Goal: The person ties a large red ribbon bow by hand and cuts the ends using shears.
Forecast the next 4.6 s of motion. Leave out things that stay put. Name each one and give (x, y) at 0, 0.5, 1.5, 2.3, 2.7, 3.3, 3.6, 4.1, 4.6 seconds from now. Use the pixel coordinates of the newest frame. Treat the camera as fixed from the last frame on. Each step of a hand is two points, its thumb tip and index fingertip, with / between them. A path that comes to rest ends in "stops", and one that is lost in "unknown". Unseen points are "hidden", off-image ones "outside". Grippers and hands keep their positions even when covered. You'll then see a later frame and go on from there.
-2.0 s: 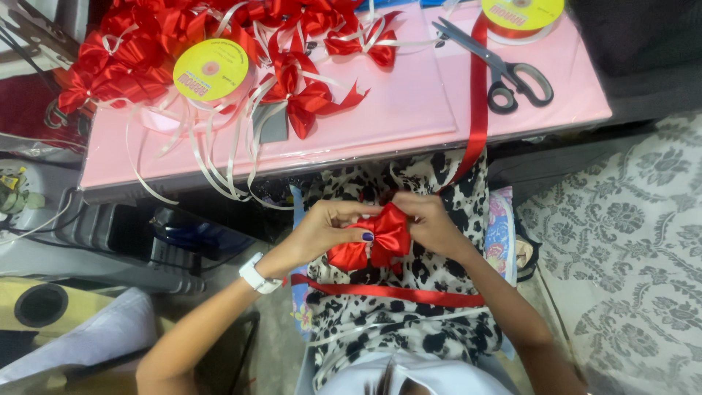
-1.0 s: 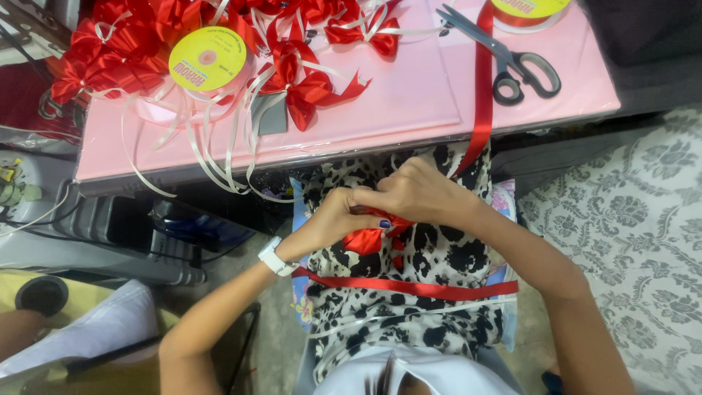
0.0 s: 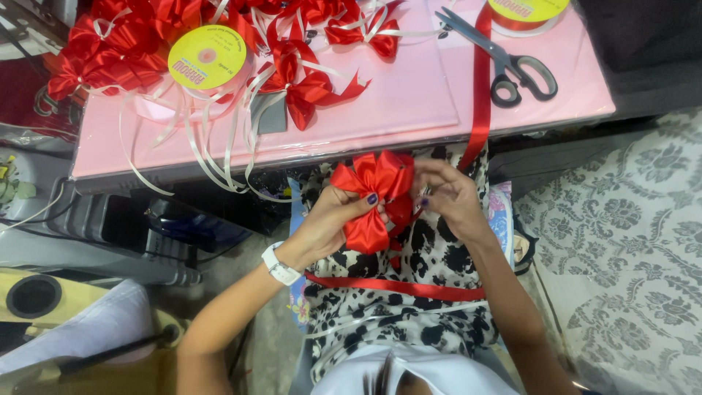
large red ribbon bow: (374, 200) (368, 233) (362, 262) (397, 269) (401, 248) (405, 240) (410, 236) (412, 250) (410, 239)
left hand: (376, 200)/(385, 189) (373, 239)/(383, 218) (382, 277)/(369, 275) (400, 277)/(398, 273) (408, 259)/(402, 255) (416, 250)/(416, 248) (418, 249)/(422, 246) (418, 248)/(428, 236) (417, 242)/(428, 225)
right hand: (420, 202)/(418, 162) (427, 224)/(435, 242) (486, 188)/(475, 156) (465, 157)/(448, 136) (419, 183)/(423, 159) (402, 191)/(398, 171) (396, 190)/(387, 178) (387, 201)/(382, 191) (396, 202)/(386, 199)

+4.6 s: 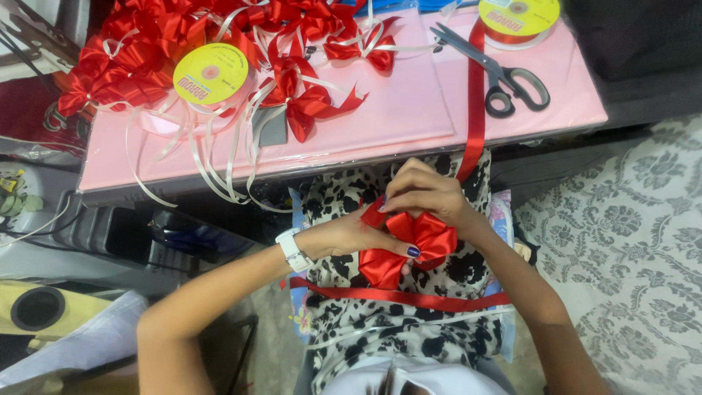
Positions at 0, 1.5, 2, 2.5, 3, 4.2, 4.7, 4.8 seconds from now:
large red ribbon bow: (408, 247) (417, 261) (418, 278) (423, 286) (424, 284) (427, 265) (426, 272) (428, 274)
left hand: (415, 250)/(426, 233) (424, 269)/(423, 259) (426, 285)/(431, 274) (434, 298)/(440, 280) (435, 295)/(442, 281) (435, 268)/(435, 260) (438, 275)/(440, 263) (436, 280)/(437, 266)
right hand: (393, 211)/(383, 208) (427, 278)/(415, 252) (433, 290)/(420, 267) (465, 289)/(434, 266) (435, 271)/(427, 266) (436, 294)/(417, 257) (443, 286)/(429, 264) (447, 287)/(431, 268)

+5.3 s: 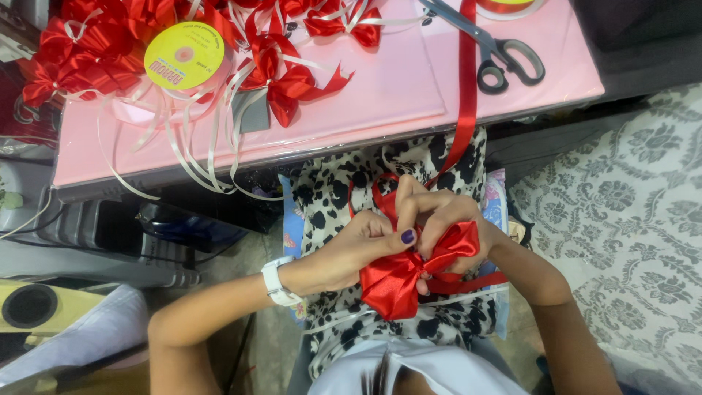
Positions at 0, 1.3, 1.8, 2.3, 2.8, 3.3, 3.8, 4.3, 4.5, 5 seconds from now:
large red ribbon bow: (419, 266) (391, 206) (384, 205) (376, 213) (369, 193) (359, 209) (344, 207) (345, 178) (352, 186) (358, 206)
left hand: (421, 249)/(428, 256) (389, 202)/(399, 170) (399, 199)/(405, 175) (384, 191)/(384, 186) (376, 198)/(388, 184) (375, 222)/(384, 195) (365, 213)/(370, 199) (360, 170)/(356, 174) (364, 174)/(363, 168) (371, 201)/(373, 195)
right hand: (449, 281)/(429, 263) (407, 180)/(405, 167) (378, 163)/(380, 158) (364, 166)/(368, 173) (395, 160)/(384, 170) (431, 169)/(429, 164) (439, 152)/(443, 135) (432, 159)/(433, 148) (400, 208)/(394, 193) (394, 234)/(397, 229)

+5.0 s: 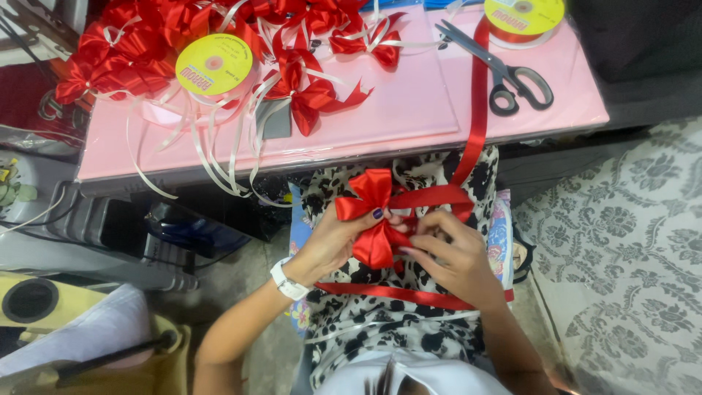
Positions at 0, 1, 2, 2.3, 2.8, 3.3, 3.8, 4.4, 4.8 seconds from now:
large red ribbon bow: (373, 215) (395, 234) (397, 219) (400, 216) (397, 211) (393, 214) (396, 220) (368, 213) (335, 212)
left hand: (386, 211)/(388, 205) (406, 229)/(399, 244) (407, 215)/(405, 209) (406, 213)/(405, 211) (407, 211)/(405, 213) (404, 208)/(401, 209) (404, 217)/(398, 227) (387, 212)/(381, 220) (346, 209)/(345, 195)
right hand: (407, 244)/(410, 239) (405, 186)/(415, 204) (410, 218)/(413, 211) (411, 212)/(414, 211) (410, 206)/(412, 208) (400, 207)/(407, 203) (402, 216)/(408, 212) (451, 195)/(453, 194) (469, 188)/(469, 189)

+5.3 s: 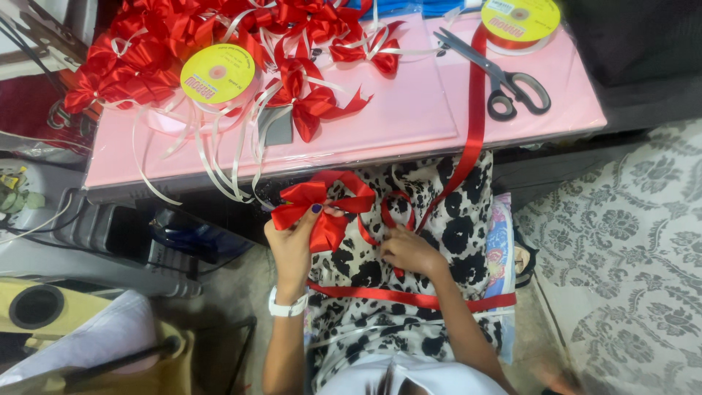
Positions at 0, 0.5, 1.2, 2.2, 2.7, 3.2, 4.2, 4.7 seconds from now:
large red ribbon bow: (316, 211) (352, 271) (325, 302) (219, 302) (212, 303) (211, 283) (432, 323) (306, 291)
thin white ribbon: (400, 327) (400, 327) (400, 327) (400, 327) (400, 327) (428, 226) (536, 269) (498, 265)
cut red ribbon strip: (400, 297) (400, 297) (400, 297) (400, 297) (398, 294) (418, 236) (418, 306) (418, 306)
left hand: (334, 197)/(331, 219) (362, 271)/(359, 279) (332, 316)/(333, 311) (225, 309)/(224, 319) (222, 314)/(221, 316) (218, 281)/(211, 286) (433, 331)/(430, 334) (304, 284)/(310, 277)
right hand: (385, 259)/(383, 259) (417, 229)/(411, 224) (470, 76)/(460, 70) (391, 282)/(383, 278) (387, 277)/(389, 281) (434, 204)/(430, 202) (614, 246)/(607, 240) unknown

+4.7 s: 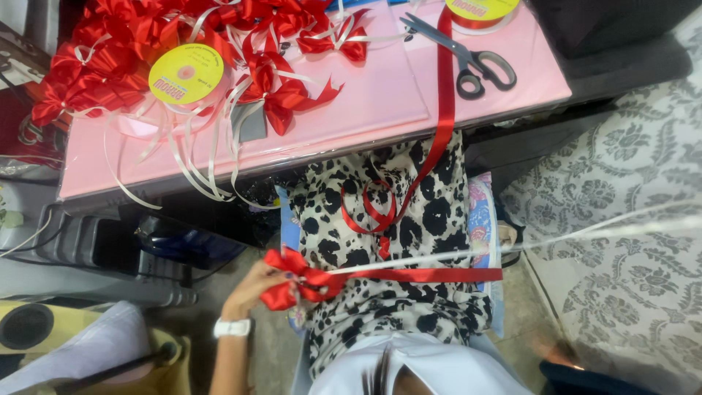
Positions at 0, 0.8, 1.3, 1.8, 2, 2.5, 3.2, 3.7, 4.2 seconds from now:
large red ribbon bow: (296, 281) (323, 83) (282, 204) (347, 180) (408, 164) (407, 225) (220, 90) (355, 63) (336, 50)
thin white ribbon: (472, 232) (412, 232) (483, 246) (565, 263) (490, 248) (407, 162) (355, 153) (357, 166) (443, 122)
left hand: (293, 274)/(299, 267) (331, 88)/(334, 83) (296, 199)/(303, 187) (350, 179)/(358, 177) (414, 171)/(409, 173) (408, 212)/(422, 202) (257, 104)/(238, 69) (355, 70)/(356, 58) (310, 48)/(313, 64)

